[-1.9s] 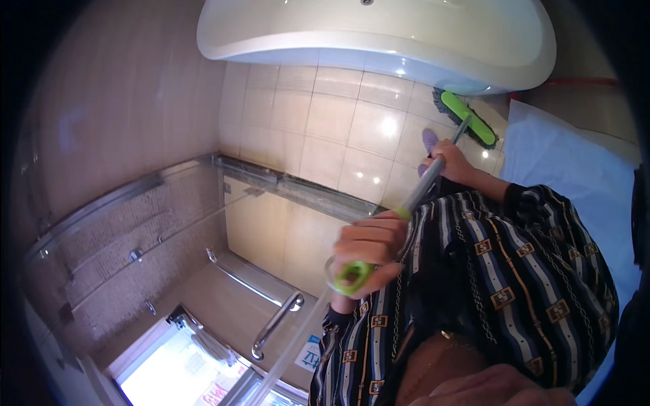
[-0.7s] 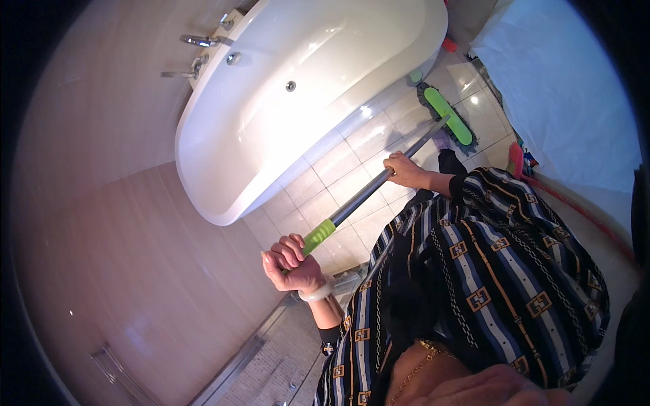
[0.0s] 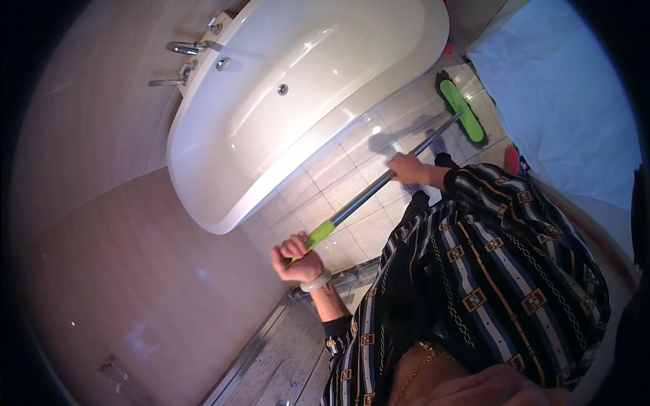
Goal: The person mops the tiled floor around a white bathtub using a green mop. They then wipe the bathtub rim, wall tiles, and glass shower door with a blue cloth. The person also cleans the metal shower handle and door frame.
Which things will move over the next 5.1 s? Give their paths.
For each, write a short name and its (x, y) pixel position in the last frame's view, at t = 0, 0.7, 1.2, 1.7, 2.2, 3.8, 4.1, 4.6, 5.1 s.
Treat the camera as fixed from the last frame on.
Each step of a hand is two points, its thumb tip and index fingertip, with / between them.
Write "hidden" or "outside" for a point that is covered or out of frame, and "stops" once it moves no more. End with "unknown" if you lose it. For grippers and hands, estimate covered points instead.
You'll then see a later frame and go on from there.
green mop with gray pole: (376, 186) (433, 153) (351, 127) (381, 87) (471, 75) (526, 32) (531, 35) (513, 88) (412, 100)
left hand: (270, 252)/(289, 261) (357, 163)/(366, 181) (208, 138)/(224, 168) (292, 34)/(291, 28) unknown
right hand: (391, 178)/(394, 170) (461, 145)/(459, 141) (375, 126)/(375, 122) (391, 105)/(399, 104) (438, 33)/(442, 42) (497, 40)/(499, 29) (503, 45)/(507, 33) (505, 82)/(504, 84) (438, 109)/(439, 107)

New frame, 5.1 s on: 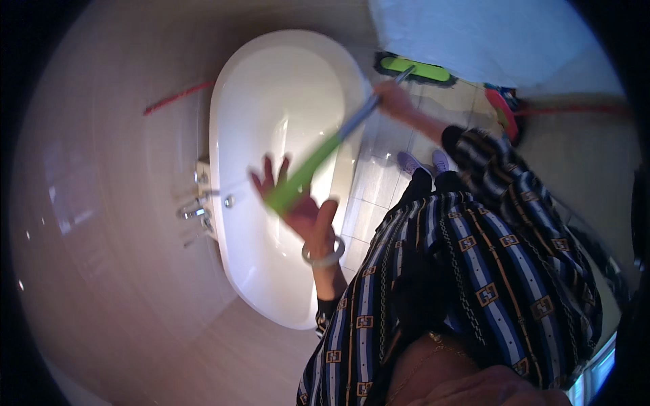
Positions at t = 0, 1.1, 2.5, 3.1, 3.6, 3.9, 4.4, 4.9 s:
green mop with gray pole: (356, 118) (459, 83) (511, 174) (388, 147) (233, 76) (245, 80) (169, 151) (460, 162)
left hand: (316, 189)/(263, 165) (365, 207)/(339, 210) (388, 378)/(357, 333) (353, 372)/(357, 341) (175, 58)/(180, 81) (176, 84)/(185, 95) (143, 132)/(133, 148) (296, 192)/(298, 191)
right hand: (378, 99)/(377, 97) (409, 116)/(415, 112) (385, 125)/(387, 120) (369, 109)/(370, 105) (420, 151)/(423, 145) (437, 158)/(441, 156) (494, 116)/(499, 116) (531, 75)/(533, 83)

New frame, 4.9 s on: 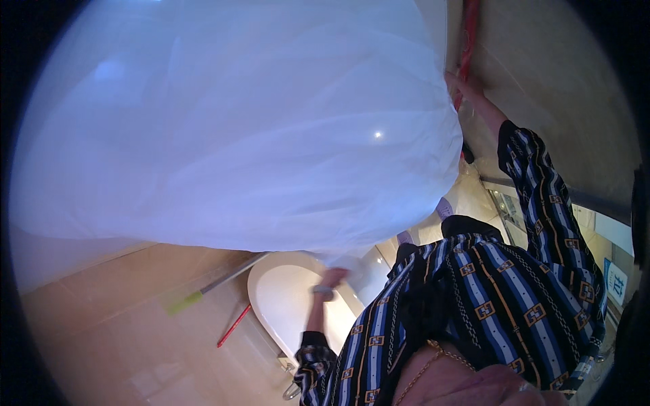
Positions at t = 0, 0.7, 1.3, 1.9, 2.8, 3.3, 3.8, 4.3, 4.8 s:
red broom with pink head: (466, 61) (469, 137) (474, 182) (468, 181) (478, 230) (490, 228) (483, 224) (466, 209) (464, 213)
white sheet curtain: (254, 132) (179, 202) (181, 222) (199, 237) (194, 246) (200, 280) (152, 300) stops
pile of colorful plastic and paper scraps: (407, 152) (407, 152) (407, 152) (403, 176) (422, 188) (419, 183) (422, 161) stops
left hand: (338, 271)/(340, 269) (292, 212)/(286, 205) (338, 211)/(337, 208) (336, 222)/(336, 219) (349, 231)/(348, 227) (352, 241)/(351, 238) (379, 235)/(380, 231) (401, 214)/(416, 211) (395, 203)/(391, 196)
right hand: (445, 73)/(456, 73) (447, 127)/(446, 140) (455, 170)/(460, 180) (450, 171)/(452, 179) (463, 222)/(462, 219) (487, 219)/(483, 214) (502, 257)/(497, 254) (471, 268)/(484, 256) (466, 288)/(479, 269)

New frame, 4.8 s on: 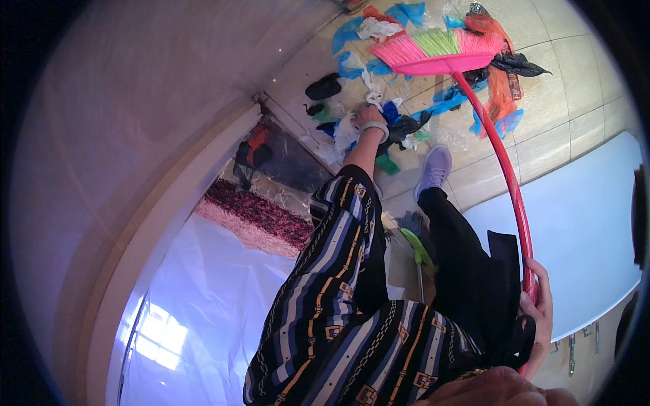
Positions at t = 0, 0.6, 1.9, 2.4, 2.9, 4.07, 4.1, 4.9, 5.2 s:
green mop with gray pole: (418, 259) (418, 259) (418, 259) (418, 259) (418, 259) (418, 259) (418, 259) (321, 325) (335, 330)
red broom with pink head: (508, 173) (555, 181) (499, 231) (434, 335) (443, 325) hidden hidden hidden hidden
dark blue cloth: (376, 110) (302, 141) (493, 325) (460, 392) (443, 384) (411, 259) (409, 258) (383, 268) (388, 250)
pile of colorful plastic and paper scraps: (432, 89) (432, 89) (427, 168) (432, 288) (398, 297) (416, 313) (416, 313) hidden hidden
left hand: (380, 116)/(371, 109) (310, 136)/(297, 143) (492, 329)/(495, 327) (447, 386)/(450, 387) (431, 398)/(430, 392) (424, 267)/(403, 258) (416, 266)/(398, 256) (374, 276)/(373, 263) (391, 256)/(393, 245)
right hand: (521, 291)/(531, 257) (553, 279)/(563, 246) (466, 111)/(450, 113) (399, 261)/(393, 251) (443, 251)/(427, 244) unknown

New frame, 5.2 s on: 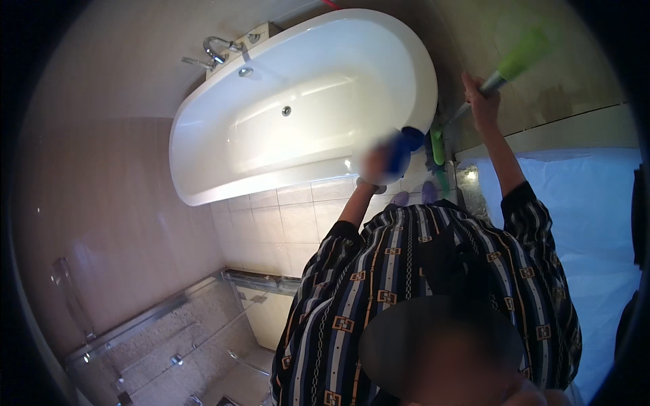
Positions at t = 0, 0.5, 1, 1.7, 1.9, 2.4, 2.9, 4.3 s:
green mop with gray pole: (473, 100) (460, 138) (399, 202) (398, 232) (406, 228) (393, 222) (408, 238) (484, 82)
dark blue cloth: (400, 150) (398, 169) (403, 218) (374, 246) (377, 239) (377, 222) (391, 248) (386, 229)
left hand: (392, 149)/(391, 151) (391, 163)/(386, 165) (399, 225)/(388, 207) (391, 262)/(388, 264) (403, 256)/(399, 257) (391, 236)/(389, 240) (404, 259)/(404, 261) (380, 226)/(376, 218)
right hand: (459, 73)/(468, 93) (454, 106)/(455, 117) (401, 193)/(406, 188) (404, 223)/(406, 220) (414, 214)/(415, 213) (397, 213)/(401, 211) (418, 225)/(417, 223) (477, 60)/(480, 66)

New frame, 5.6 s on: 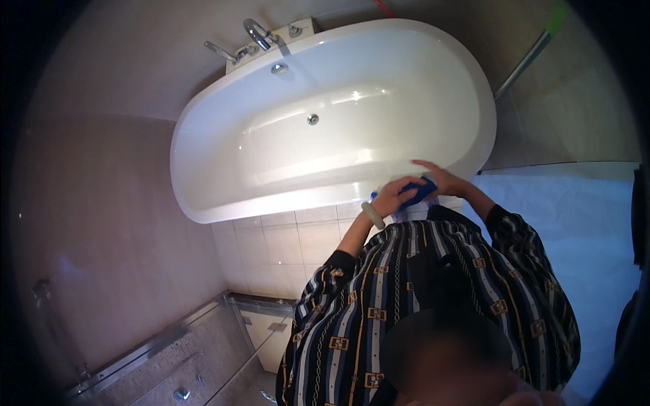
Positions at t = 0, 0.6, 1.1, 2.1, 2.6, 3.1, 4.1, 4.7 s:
dark blue cloth: (414, 191) (418, 174) (411, 185) (434, 150) (558, 81) (556, 121) (582, 133) hidden
left hand: (414, 190)/(420, 180) (398, 186)/(396, 176) (403, 220)/(405, 215) (401, 210)/(403, 200) (410, 193)/(412, 189) (476, 198)/(488, 182) (572, 130)/(580, 101) unknown
right hand: (424, 195)/(418, 161) (429, 166)/(419, 162) (425, 208)/(418, 186) (435, 169)/(435, 153) (562, 116)/(567, 96) (557, 158)/(569, 135) unknown

